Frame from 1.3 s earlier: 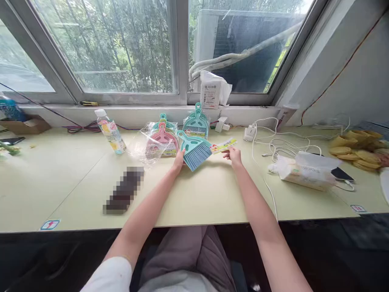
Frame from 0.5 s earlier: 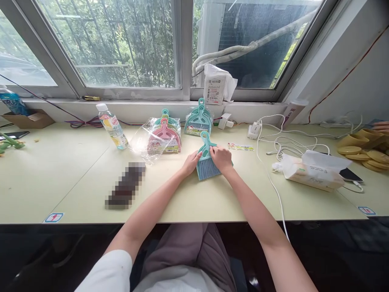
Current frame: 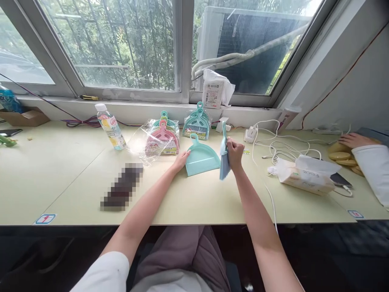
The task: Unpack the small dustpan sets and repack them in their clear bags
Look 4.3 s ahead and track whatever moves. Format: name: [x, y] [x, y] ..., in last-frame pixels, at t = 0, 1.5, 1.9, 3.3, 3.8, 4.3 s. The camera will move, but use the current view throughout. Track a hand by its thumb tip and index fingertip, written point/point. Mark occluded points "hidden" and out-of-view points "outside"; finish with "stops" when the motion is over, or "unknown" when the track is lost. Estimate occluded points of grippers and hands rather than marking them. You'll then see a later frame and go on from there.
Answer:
teal dustpan: [201, 158] [213, 162] [212, 162] [208, 156] [199, 153] [199, 153]
teal hand brush: [224, 155] [213, 162] [212, 162] [207, 155] [199, 153] [199, 153]
colorful paper label: [238, 151] [238, 151] [238, 151] [238, 151] [224, 154] [225, 143]
left hand: [193, 149]/[196, 153] [192, 159]/[198, 152] [193, 159]/[201, 158] [198, 157]/[199, 152] [192, 151]/[190, 147] [193, 153]/[190, 147]
right hand: [229, 138]/[225, 150] [207, 160]/[207, 158] [205, 160]/[204, 160] unknown

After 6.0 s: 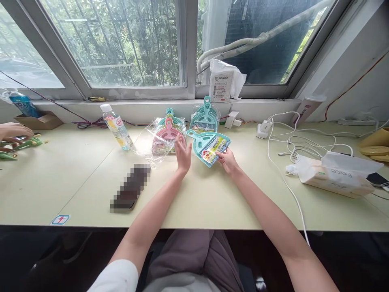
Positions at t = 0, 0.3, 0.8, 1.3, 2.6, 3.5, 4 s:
teal dustpan: [210, 147] [214, 145] [217, 140] [208, 145] [212, 144] [207, 147] [209, 143]
teal hand brush: [208, 145] [213, 143] [216, 139] [207, 143] [210, 142] [206, 145] [207, 141]
colorful paper label: [215, 150] [218, 148] [221, 145] [213, 149] [215, 148] [209, 151] [212, 147]
clear plastic bag: [152, 144] [150, 141] [171, 129] [169, 138] [190, 132] [190, 134] [192, 129]
right hand: [215, 152]/[218, 146] [218, 151]/[223, 145] [221, 148]/[225, 143] [216, 151]/[219, 144] [217, 149]/[220, 144] [213, 152]/[216, 145] [215, 150]/[219, 144]

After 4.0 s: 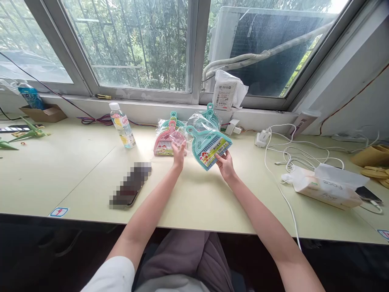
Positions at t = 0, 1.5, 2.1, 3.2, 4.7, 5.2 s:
teal hand brush: [208, 145] [209, 144] [210, 143] [207, 142] [216, 147] [213, 147]
clear plastic bag: [194, 132] [207, 142] [210, 144] [208, 146] [216, 151] [213, 150]
left hand: [185, 142]/[176, 136] [202, 150]/[206, 149] [209, 156]/[208, 151] [201, 155]/[204, 151] [210, 157]/[210, 156] [202, 157]/[199, 151]
right hand: [216, 154]/[219, 149] [215, 154]/[218, 148] [217, 153]/[220, 147] [226, 149]/[224, 148] [229, 154]/[230, 148] [223, 158]/[223, 152]

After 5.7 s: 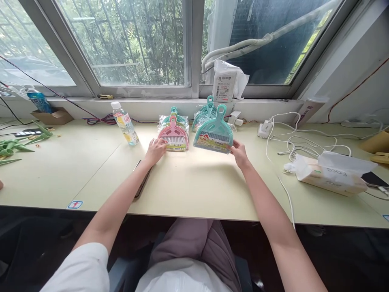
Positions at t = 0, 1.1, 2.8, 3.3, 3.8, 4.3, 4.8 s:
teal dustpan: [215, 134] [173, 136] [172, 127] stops
teal hand brush: [215, 134] [173, 136] [172, 127] stops
colorful paper label: [213, 144] [173, 145] [173, 136] stops
clear plastic bag: [215, 136] [173, 138] [172, 128] stops
teal dustpan: [206, 118] [206, 118] [206, 124] [210, 126] [213, 128] [216, 127] [212, 131]
teal hand brush: [206, 118] [206, 118] [206, 124] [210, 126] [214, 128] [217, 127] [212, 131]
colorful paper label: hidden [204, 129] [211, 133] [216, 135] [221, 137] [223, 137] [216, 143]
clear plastic bag: [206, 118] [206, 118] [206, 125] [210, 127] [213, 130] [217, 129] [212, 133]
left hand: [166, 150]/[169, 148] [156, 138]/[156, 134] [181, 138]/[179, 135] [180, 136]/[179, 134] [182, 135]/[182, 132] [182, 135]/[182, 133] [184, 138]/[184, 138]
right hand: [226, 145]/[226, 140] [187, 144]/[189, 143] [223, 130]/[225, 129] unknown

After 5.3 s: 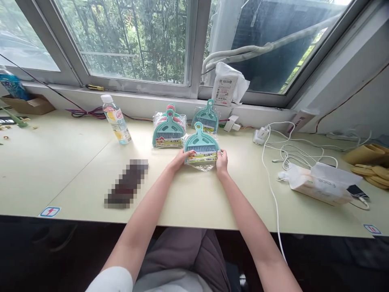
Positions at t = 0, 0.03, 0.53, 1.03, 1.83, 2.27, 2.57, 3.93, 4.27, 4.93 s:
teal dustpan: [201, 146] [201, 146] [197, 136] [202, 141] [199, 154] [215, 144] [212, 144] [200, 152] [205, 155] [212, 161]
teal hand brush: [201, 146] [201, 146] [197, 136] [202, 141] [198, 154] [215, 143] [211, 143] [200, 152] [205, 155] [243, 148]
colorful paper label: [202, 158] [201, 159] [203, 149] [208, 152] [204, 166] [219, 156] [217, 154] [233, 155] [255, 147] [255, 147]
clear plastic bag: [201, 151] [201, 151] [199, 139] [202, 142] [192, 148] [164, 134] [168, 138] [158, 136] stops
left hand: [194, 149]/[195, 149] [194, 150]/[194, 149] [191, 147]/[190, 143] [185, 139]/[188, 143] [188, 141]/[185, 138] [156, 137]/[150, 134] [189, 140]/[182, 131] [191, 149]/[190, 145] [196, 150]/[195, 143] [201, 152]/[203, 151]

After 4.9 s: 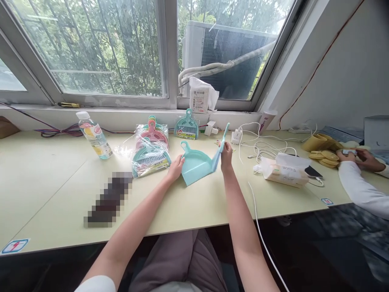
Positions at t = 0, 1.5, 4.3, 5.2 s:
teal dustpan: [196, 165] [206, 168] hidden [187, 154]
teal hand brush: [220, 149] [205, 168] hidden [186, 154]
colorful paper label: [219, 144] [219, 144] [213, 158] [190, 151]
left hand: [184, 158]/[187, 156] [187, 167]/[192, 164] unknown
right hand: [220, 144]/[216, 145] [198, 162]/[199, 161] [219, 160]/[213, 158] [193, 158]/[194, 148]

